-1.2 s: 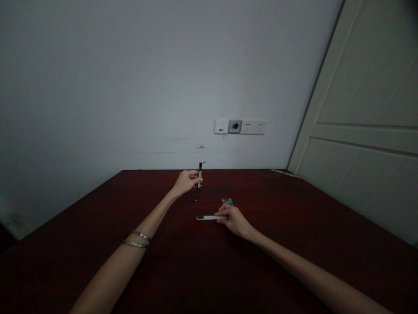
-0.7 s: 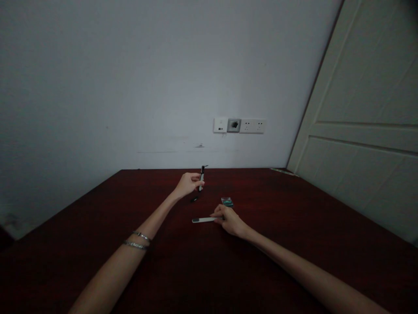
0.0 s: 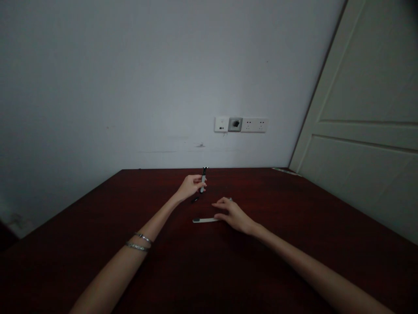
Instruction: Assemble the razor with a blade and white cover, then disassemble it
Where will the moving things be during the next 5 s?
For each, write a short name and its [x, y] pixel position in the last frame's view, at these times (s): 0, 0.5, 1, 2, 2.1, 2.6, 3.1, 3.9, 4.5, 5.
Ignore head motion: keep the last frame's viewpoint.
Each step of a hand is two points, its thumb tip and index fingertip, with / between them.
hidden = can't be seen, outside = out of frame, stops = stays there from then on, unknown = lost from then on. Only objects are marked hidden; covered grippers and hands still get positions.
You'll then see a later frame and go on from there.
razor cartridge with green strip: hidden [228, 201] [228, 201] [222, 191] [220, 188] [215, 190] [214, 189] [214, 185] [215, 176] [215, 169]
left hand: [207, 185]/[207, 182] [206, 188]/[206, 187] [209, 192]/[209, 191] [211, 190]/[209, 189] [212, 189]/[209, 188] [213, 189]/[210, 189] [213, 190]/[211, 189] [211, 187]/[208, 187] [210, 183]/[207, 183] [212, 189]/[206, 186]
right hand: [215, 215]/[210, 205] [229, 201]/[226, 201] [229, 201]/[227, 203] [223, 191]/[224, 193] [221, 188]/[222, 190] [216, 189]/[215, 191] [217, 187]/[215, 189] [221, 189]/[216, 186] [220, 177]/[218, 176] [219, 170]/[219, 169]

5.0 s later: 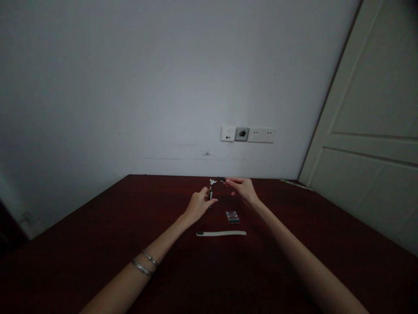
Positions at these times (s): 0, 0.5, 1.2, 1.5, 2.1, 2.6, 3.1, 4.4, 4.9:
black and silver razor handle: [211, 193] [217, 196] [216, 197] [217, 197] [216, 197] [217, 198] [217, 198] [214, 200] [215, 213]
razor cartridge with green strip: [221, 180] [220, 184] [218, 185] [218, 185] [218, 184] [218, 186] [218, 187] [213, 184] [213, 201]
left hand: [217, 200]/[211, 197] [222, 207]/[216, 202] [222, 207]/[215, 202] [222, 208]/[216, 202] [222, 207]/[217, 202] [222, 207]/[215, 208] [221, 205]/[218, 208] [214, 196]/[216, 199] [201, 211]/[199, 209]
right hand: [226, 181]/[225, 180] [225, 185]/[222, 183] [223, 186]/[221, 184] [223, 186]/[221, 184] [224, 186]/[222, 185] [224, 187]/[221, 186] [225, 188]/[221, 189] [213, 208]/[217, 216] [213, 220]/[219, 222]

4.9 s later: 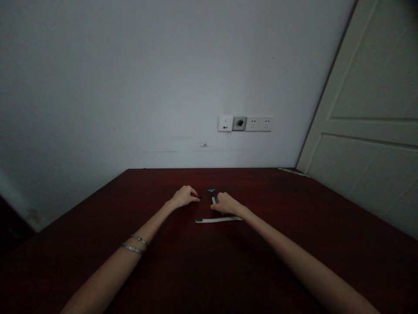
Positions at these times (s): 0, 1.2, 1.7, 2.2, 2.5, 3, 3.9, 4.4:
dark razor cartridge: hidden [197, 198] [210, 192] [214, 195] [215, 196] [226, 192] [231, 201] [230, 201]
left hand: [199, 200]/[198, 199] [196, 197]/[196, 198] [209, 190]/[209, 194] [212, 194]/[213, 197] [214, 194]/[214, 198] [219, 198]/[219, 192] [230, 211]/[230, 198] [229, 209]/[230, 197]
right hand: [212, 208]/[217, 210] [216, 195]/[223, 202] [217, 189]/[215, 189] [218, 193]/[217, 195] [218, 195]/[218, 197] [230, 191]/[229, 193] [233, 202]/[233, 203] [234, 202]/[233, 204]

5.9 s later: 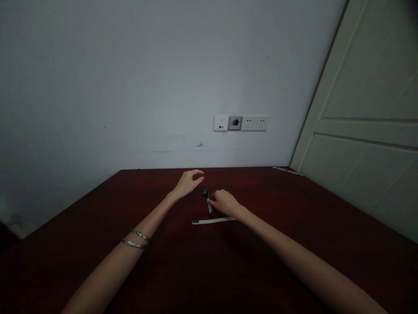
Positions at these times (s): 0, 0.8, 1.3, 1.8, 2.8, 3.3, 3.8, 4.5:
black and silver razor handle: [209, 205] [225, 187] [248, 192] [270, 197] [271, 199] stops
white toothbrush with dark bristles: [216, 220] [216, 220] [216, 220] [216, 220] [216, 220] [216, 220] [217, 219] [219, 207]
clear plastic razor blade case: [227, 204] [227, 204] [227, 204] [226, 202] [251, 194] [284, 196] [283, 200] [283, 200]
razor cartridge with green strip: [205, 192] [222, 179] [243, 184] [264, 188] stops
left hand: [203, 177]/[205, 175] [204, 192]/[207, 190] [225, 208]/[227, 196] [225, 208]/[228, 196] [239, 209]/[240, 191] [216, 211]/[217, 209] [218, 222]/[219, 220] [217, 211]/[217, 210]
right hand: [209, 202]/[213, 201] [227, 190]/[229, 191] unknown

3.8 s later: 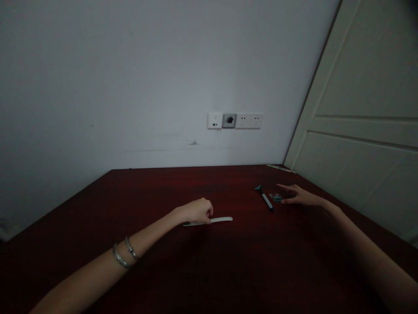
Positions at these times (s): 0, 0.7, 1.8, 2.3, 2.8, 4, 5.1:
white toothbrush with dark bristles: [209, 221] [211, 208] [289, 196] [288, 198] stops
left hand: [209, 224]/[211, 221] [209, 212]/[209, 211] [200, 182]/[198, 183] [194, 181]/[192, 184] [187, 187]/[184, 186] unknown
right hand: [282, 201]/[276, 186] [232, 205]/[231, 203] [293, 199]/[295, 204] [292, 203]/[295, 206] [265, 183]/[268, 186] [222, 194]/[222, 189] [223, 194]/[222, 189]

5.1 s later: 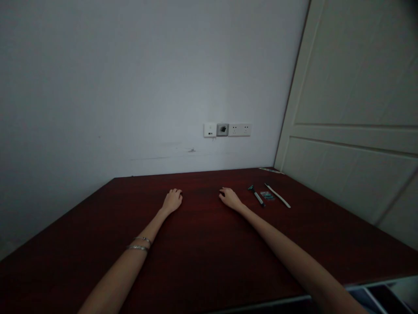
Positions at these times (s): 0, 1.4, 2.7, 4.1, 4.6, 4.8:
black and silver razor handle: [257, 197] [245, 181] [209, 182] [194, 204] stops
razor cartridge with green strip: [251, 188] [240, 171] [205, 171] [195, 193] stops
left hand: [181, 195]/[182, 192] [190, 190]/[191, 191] [213, 179]/[209, 188] [196, 201]/[192, 205] [200, 203]/[193, 205] [201, 200]/[192, 204]
right hand: [220, 194]/[219, 190] [246, 185]/[247, 188] [211, 189]/[213, 189] [274, 191]/[279, 195] [275, 196]/[278, 198] [276, 197]/[278, 198]

